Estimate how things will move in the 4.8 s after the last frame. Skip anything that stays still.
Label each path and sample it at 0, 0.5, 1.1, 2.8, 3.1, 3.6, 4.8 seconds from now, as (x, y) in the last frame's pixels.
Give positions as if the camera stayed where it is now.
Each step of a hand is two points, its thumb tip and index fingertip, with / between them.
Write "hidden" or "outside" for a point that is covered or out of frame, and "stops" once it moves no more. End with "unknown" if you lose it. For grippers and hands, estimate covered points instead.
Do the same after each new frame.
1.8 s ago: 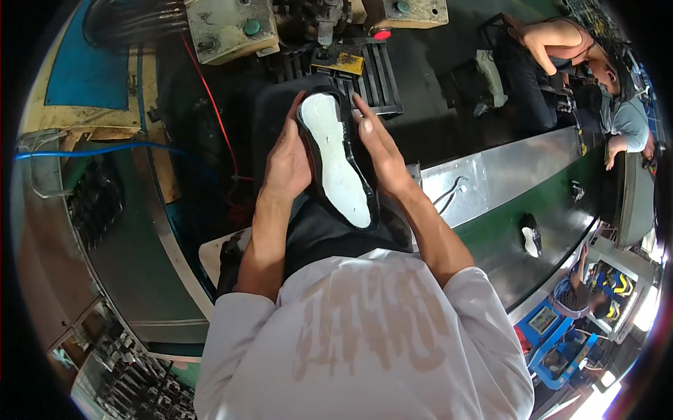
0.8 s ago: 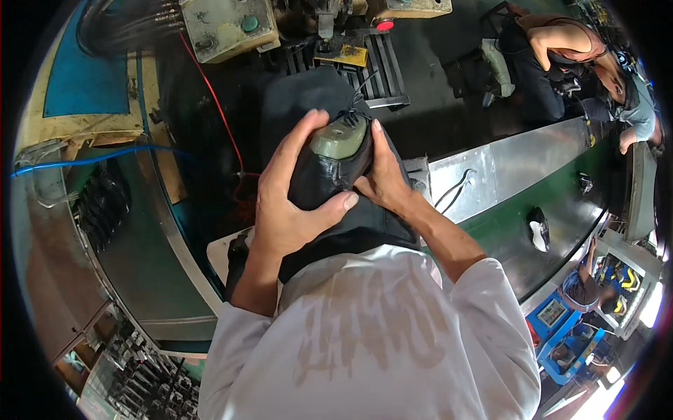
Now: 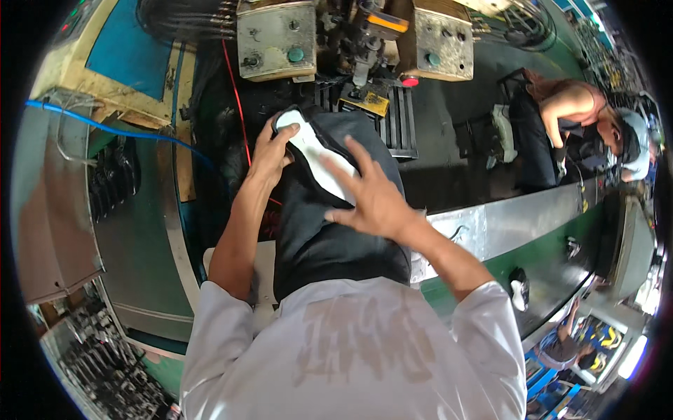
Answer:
black shoe with white insole: (319, 157) (319, 153) outside outside outside outside outside
left hand: (297, 126)/(290, 115) (294, 124)/(300, 121) (378, 107)/(373, 89) (347, 105)/(351, 93) (353, 106)/(357, 95) (345, 103)/(350, 96) (234, 100)/(239, 100)
right hand: (336, 211)/(325, 159) (359, 206)/(327, 184) (399, 22)/outside outside outside outside (501, 299)/(515, 288)

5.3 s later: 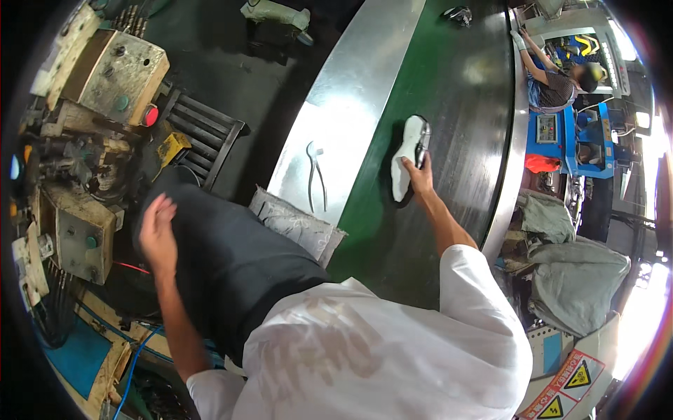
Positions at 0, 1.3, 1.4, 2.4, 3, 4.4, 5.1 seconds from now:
black shoe with white insole: (409, 157) (184, 285) (183, 286) (189, 276) (195, 276) (160, 270) hidden
left hand: (162, 211)/(161, 197) (148, 252)/(145, 230) (146, 252)/(144, 229) (161, 253)/(169, 228) (168, 257)/(164, 231) (156, 243)/(153, 224) (55, 273)/(58, 247)
right hand: (400, 158)/(424, 149) (161, 243)/(155, 214) (160, 245)/(153, 214) (174, 241)/(169, 209) (181, 213)/(179, 210) (236, 275)/(207, 277) (57, 202)/(36, 202)

